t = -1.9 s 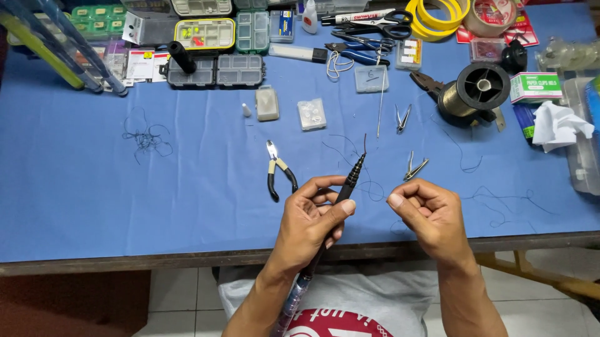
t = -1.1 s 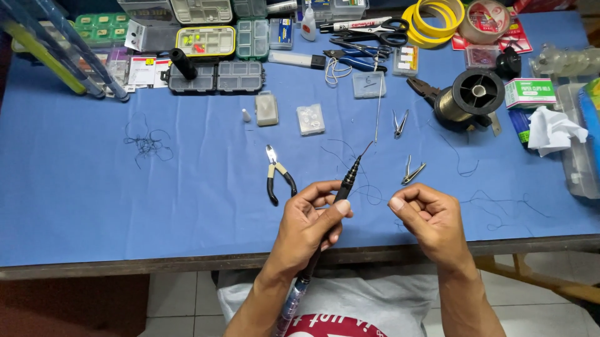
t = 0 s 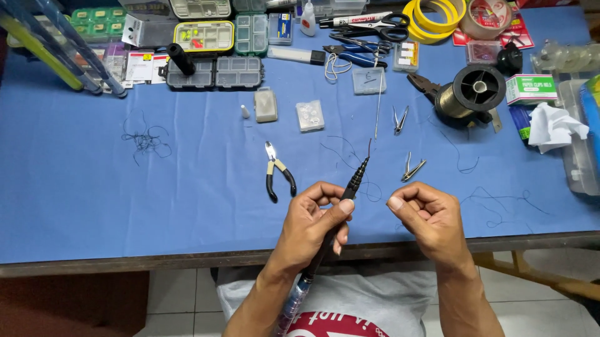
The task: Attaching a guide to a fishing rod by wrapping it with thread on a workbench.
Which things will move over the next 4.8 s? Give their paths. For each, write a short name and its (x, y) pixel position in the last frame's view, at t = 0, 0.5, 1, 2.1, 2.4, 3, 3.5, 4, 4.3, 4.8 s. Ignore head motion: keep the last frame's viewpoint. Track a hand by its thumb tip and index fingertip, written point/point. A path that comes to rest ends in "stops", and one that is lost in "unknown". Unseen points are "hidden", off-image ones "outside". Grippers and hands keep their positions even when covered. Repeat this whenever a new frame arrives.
black telescopic fishing rod: (326, 242) (320, 241) (320, 241) (313, 232) (324, 237) (308, 227) (307, 228) (312, 229) (315, 228) (317, 229)
metal nail clipper: (411, 169) (411, 169) (411, 169) (411, 169) (411, 169) (411, 169) (411, 169) (411, 154) (388, 153) (362, 171)
long black thread: (476, 197) (479, 198) (473, 198) (470, 192) (473, 190) (455, 187) (456, 194) stops
left hand: (348, 202)/(351, 199) (342, 198)/(350, 199) (340, 194)/(355, 193) (351, 177)/(351, 184) (366, 185)/(366, 190) (347, 170)/(349, 176) (348, 168)/(345, 179) (353, 169)/(346, 182) (352, 169)/(352, 174) (352, 175)/(355, 175)
right hand: (392, 201)/(389, 207) (397, 201)/(394, 207) (395, 198)/(392, 204) (374, 188)/(371, 193) (391, 128)/(392, 116) (343, 160)/(332, 150) (413, 134)/(412, 129) (413, 152)/(416, 162) (391, 157)/(396, 160) (365, 188)/(387, 165)

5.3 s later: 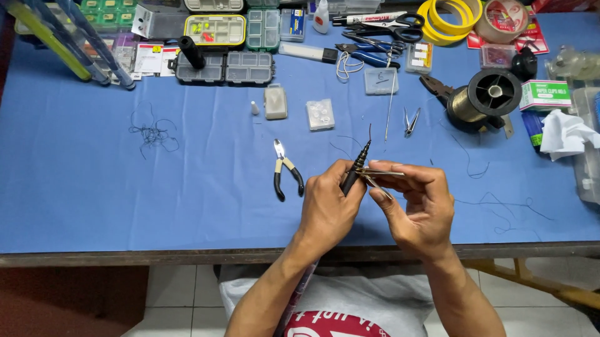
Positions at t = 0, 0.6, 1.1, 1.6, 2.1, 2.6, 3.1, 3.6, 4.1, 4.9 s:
black telescopic fishing rod: (324, 231) (324, 232) (324, 232) (318, 231) (322, 230) (338, 239) (337, 238) (335, 234) (328, 231) (319, 227)
metal nail clipper: (378, 177) (377, 180) (378, 180) (435, 136) (421, 165) stops
cutting pliers with black and cream handles: (284, 168) (284, 168) (284, 168) (284, 168) (284, 168) (284, 168) (292, 162) (471, 147) (508, 139) (504, 135)
left hand: (359, 178)/(363, 178) (359, 179)/(363, 178) (360, 178)/(364, 177) (359, 171)/(354, 184) (360, 173)/(361, 177) (380, 187)/(376, 193) (376, 185)/(375, 191) (375, 182)/(370, 192) (370, 177)/(364, 192) (359, 177)/(360, 183)
right hand: (372, 193)/(394, 171) (374, 192)/(394, 172) (376, 191)/(394, 173) (427, 148)/(448, 135) (413, 152)/(426, 146) (302, 173)/(316, 167) (298, 165)/(312, 161) (475, 155)/(478, 154) (513, 143)/(520, 143) (373, 177)/(356, 169)

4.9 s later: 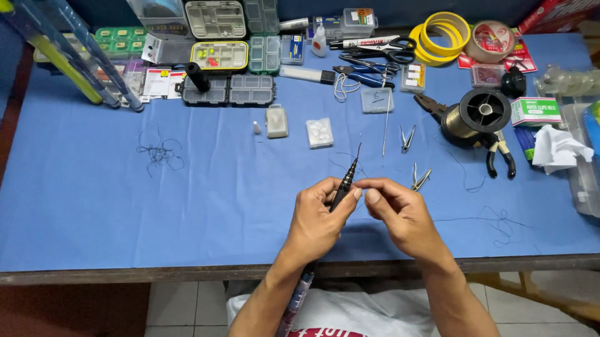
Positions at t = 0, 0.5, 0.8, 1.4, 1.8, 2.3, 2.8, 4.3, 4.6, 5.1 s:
black telescopic fishing rod: (320, 242) (317, 242) (317, 241) (321, 240) (316, 237) (305, 234) (309, 235) (317, 236) stops
long black thread: (464, 218) (465, 214) (470, 211) (472, 206) (469, 200) (442, 184) (446, 190) stops
left hand: (357, 192)/(358, 198) (357, 207)/(347, 198) (350, 200)/(340, 201) (350, 202)/(339, 179) (345, 199)/(339, 178) (333, 194)/(328, 175) (337, 195)/(332, 176) (345, 196)/(341, 177) stops
right hand: (370, 193)/(354, 185) (383, 200)/(380, 205) (390, 201)/(388, 206) (397, 198)/(393, 205) (401, 199)/(398, 205) (520, 194)/(516, 206) (501, 183)/(504, 169) (432, 143)/(432, 134) (438, 137)/(426, 118) (430, 124)/(427, 125)

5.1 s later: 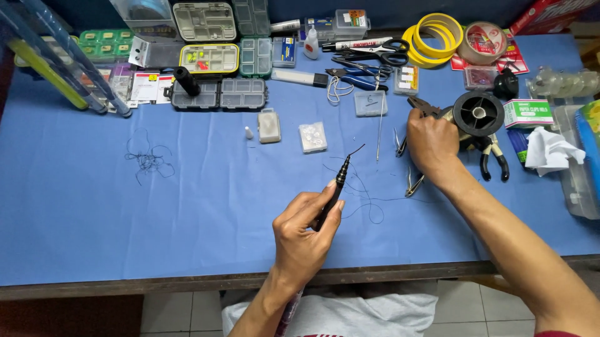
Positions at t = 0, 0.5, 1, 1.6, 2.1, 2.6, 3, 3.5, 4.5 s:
black telescopic fishing rod: (311, 244) (310, 246) (309, 246) (310, 247) (313, 248) (320, 249) stops
tiny metal rod guide: hidden (371, 199) (353, 212) (386, 216) (389, 206) (374, 206) (366, 212) stops
left hand: (339, 203)/(335, 182) (339, 204)/(334, 183) (338, 203)/(334, 183) (339, 204)/(334, 183) (343, 206)/(338, 185) (357, 216)/(343, 187) (362, 221)/(344, 187) (354, 222)/(346, 189) (350, 213)/(344, 187)
right hand: (425, 126)/(422, 127) (381, 199)/(377, 198) (366, 242)/(357, 214) (389, 225)/(388, 220) (392, 212)/(391, 211) (375, 214)/(375, 213) (371, 217)/(371, 217) stops

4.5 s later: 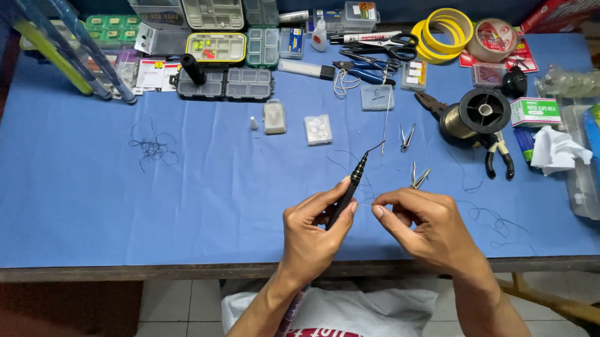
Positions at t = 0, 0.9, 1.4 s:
tiny metal rod guide: (370, 203) (401, 170) (395, 171)
right hand: (377, 210)/(376, 211) (408, 174)/(406, 174) (401, 177)/(400, 174)

